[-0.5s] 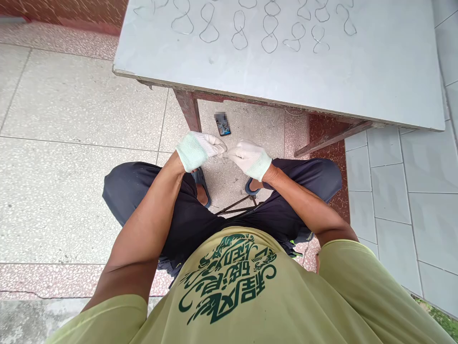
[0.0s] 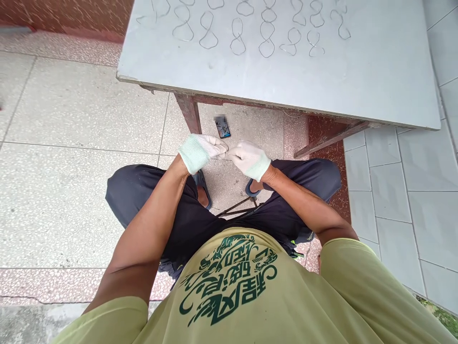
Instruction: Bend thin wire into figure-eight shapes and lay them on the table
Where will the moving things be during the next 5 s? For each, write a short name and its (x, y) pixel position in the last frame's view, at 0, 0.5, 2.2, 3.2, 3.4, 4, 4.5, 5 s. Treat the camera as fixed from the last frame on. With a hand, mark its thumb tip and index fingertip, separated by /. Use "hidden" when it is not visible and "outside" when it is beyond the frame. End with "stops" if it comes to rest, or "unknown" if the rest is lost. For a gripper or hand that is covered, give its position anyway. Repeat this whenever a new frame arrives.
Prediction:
right hand: (230, 154)/(232, 164) (233, 148)/(228, 153) (235, 147)/(234, 154) (224, 154)/(228, 149) (223, 154)/(226, 147) (228, 145)/(225, 153) (231, 151)/(229, 154) (236, 156)/(235, 162)

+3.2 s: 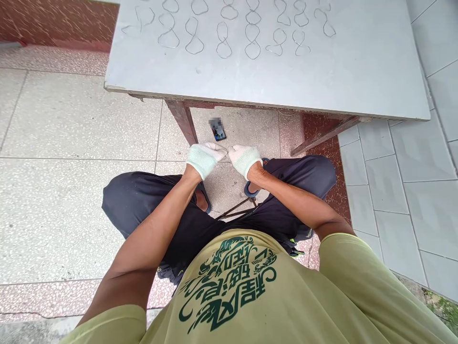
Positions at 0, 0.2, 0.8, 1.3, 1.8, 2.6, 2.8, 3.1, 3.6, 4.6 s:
left hand: (230, 152)/(225, 156) (229, 151)/(225, 157) (226, 146)/(218, 149) (225, 157)/(218, 160) (229, 164)/(225, 163) (227, 159)/(228, 148) stops
right hand: (219, 157)/(222, 152) (218, 157)/(220, 150) (222, 148)/(220, 156) (226, 153)/(223, 157) (231, 158)/(230, 164) (227, 151)/(222, 156) (228, 152)/(225, 157) (228, 152)/(223, 157) (228, 151)/(225, 154) (229, 145)/(232, 147)

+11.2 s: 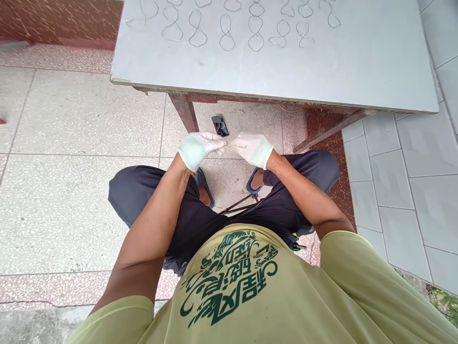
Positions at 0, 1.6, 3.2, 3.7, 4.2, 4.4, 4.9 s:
left hand: (231, 142)/(223, 144) (228, 149)/(222, 151) (227, 136)/(226, 141) (230, 138)/(227, 142) (231, 135)/(231, 141) stops
right hand: (231, 144)/(227, 151) (230, 145)/(238, 149) (229, 138)/(228, 135) unknown

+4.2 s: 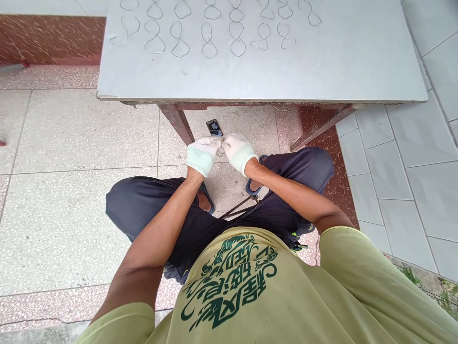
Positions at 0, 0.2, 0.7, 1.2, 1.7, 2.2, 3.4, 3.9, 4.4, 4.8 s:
left hand: (223, 140)/(223, 146) (222, 138)/(223, 144) (224, 138)/(224, 144) (216, 138)/(218, 143) (202, 119)/(213, 138) (218, 137)/(211, 147) (221, 143)/(219, 139) (221, 147)/(222, 143) (218, 149)/(222, 148) (212, 139)/(213, 134)
right hand: (221, 141)/(218, 148) (221, 140)/(221, 149) (218, 142)/(224, 147) (218, 148)/(220, 148) (218, 147)/(220, 147) (218, 141)/(220, 146) (226, 136)/(227, 142) (225, 135)/(228, 139) (226, 139)/(226, 143) (225, 136)/(226, 142)

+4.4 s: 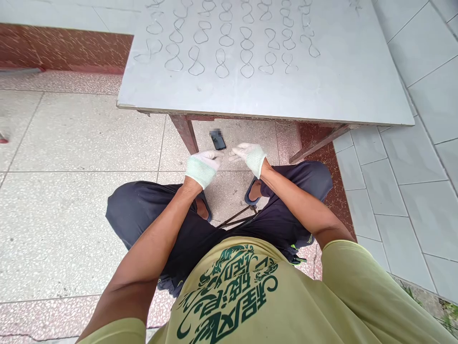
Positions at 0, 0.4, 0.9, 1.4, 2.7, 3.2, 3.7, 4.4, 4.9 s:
left hand: (222, 158)/(225, 157) (217, 148)/(218, 143) (221, 149)/(220, 153) (222, 141)/(220, 150) unknown
right hand: (230, 148)/(230, 152) (229, 146)/(230, 152) (220, 145)/(223, 154) (222, 154)/(223, 161) (226, 167)/(233, 177) (229, 157)/(228, 164) (234, 154)/(232, 160) (229, 157)/(223, 162) (225, 154)/(226, 160)

